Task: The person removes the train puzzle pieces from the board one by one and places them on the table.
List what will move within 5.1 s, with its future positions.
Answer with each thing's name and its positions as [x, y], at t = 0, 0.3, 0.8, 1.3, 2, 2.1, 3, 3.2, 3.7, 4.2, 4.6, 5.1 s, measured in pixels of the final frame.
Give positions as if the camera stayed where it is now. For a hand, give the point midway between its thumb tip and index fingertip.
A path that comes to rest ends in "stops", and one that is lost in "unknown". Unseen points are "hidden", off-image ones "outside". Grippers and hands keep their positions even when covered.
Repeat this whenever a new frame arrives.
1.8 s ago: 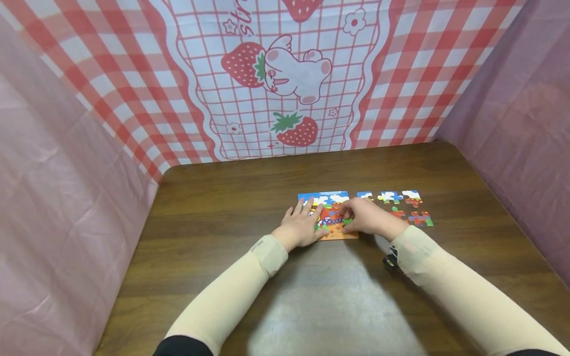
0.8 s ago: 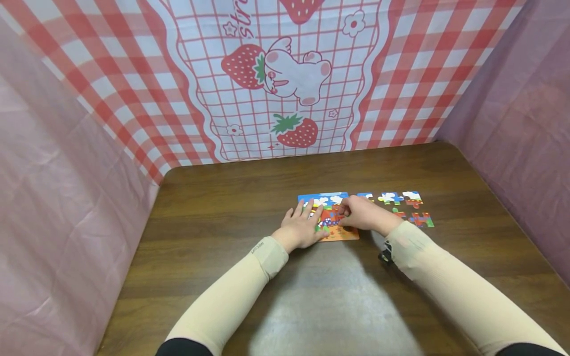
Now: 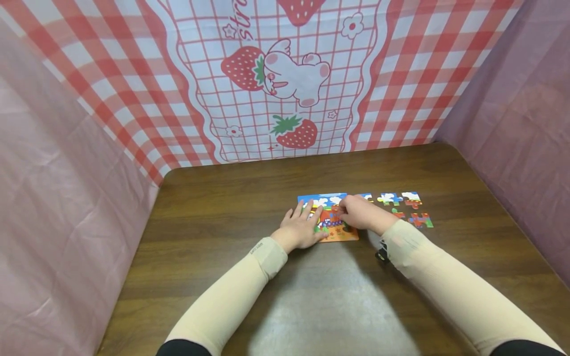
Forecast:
orange corner puzzle piece with cactus and rock: [348, 230] [348, 230] [347, 228] [347, 226] [373, 222] [377, 223] [420, 234] [428, 236] [433, 241] stops
right hand: [344, 217] [345, 215] [348, 219] [351, 217] [378, 213] [383, 214] [423, 222] [429, 225] [433, 230] [434, 234] [433, 235] [427, 230]

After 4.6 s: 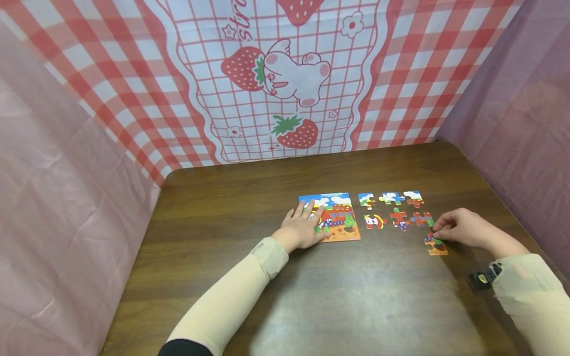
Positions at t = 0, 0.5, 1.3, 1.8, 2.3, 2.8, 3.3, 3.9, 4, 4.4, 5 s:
right hand: [435, 234] [429, 230] [378, 221] [348, 218] [338, 221] stops

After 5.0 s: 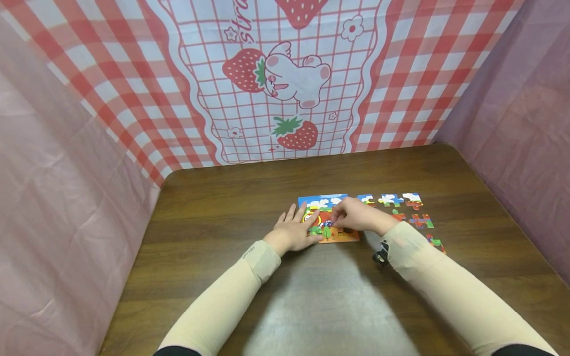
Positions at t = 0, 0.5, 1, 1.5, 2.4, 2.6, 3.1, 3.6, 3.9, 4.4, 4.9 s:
orange edge puzzle piece with cactus and train wheels: [332, 232] [334, 229] [346, 226] [361, 223] [392, 230] [396, 233] [406, 240] [407, 243] stops
right hand: [339, 225] [343, 221] [355, 217] [370, 215] [400, 221] [403, 224] [412, 231] [413, 235] stops

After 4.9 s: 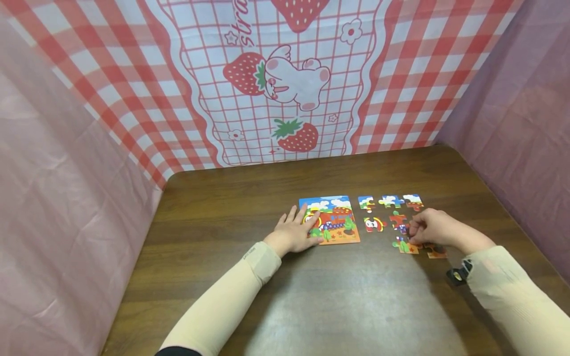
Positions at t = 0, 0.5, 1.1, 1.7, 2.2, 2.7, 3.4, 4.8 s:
corner puzzle piece with green bush and red train front: [315, 233] [315, 233] [315, 233] [315, 233] [315, 233] [313, 235] [313, 234] [329, 229]
right hand: [413, 238] [393, 227] [344, 223] [323, 227] [320, 228] [323, 229] [324, 229] [340, 220]

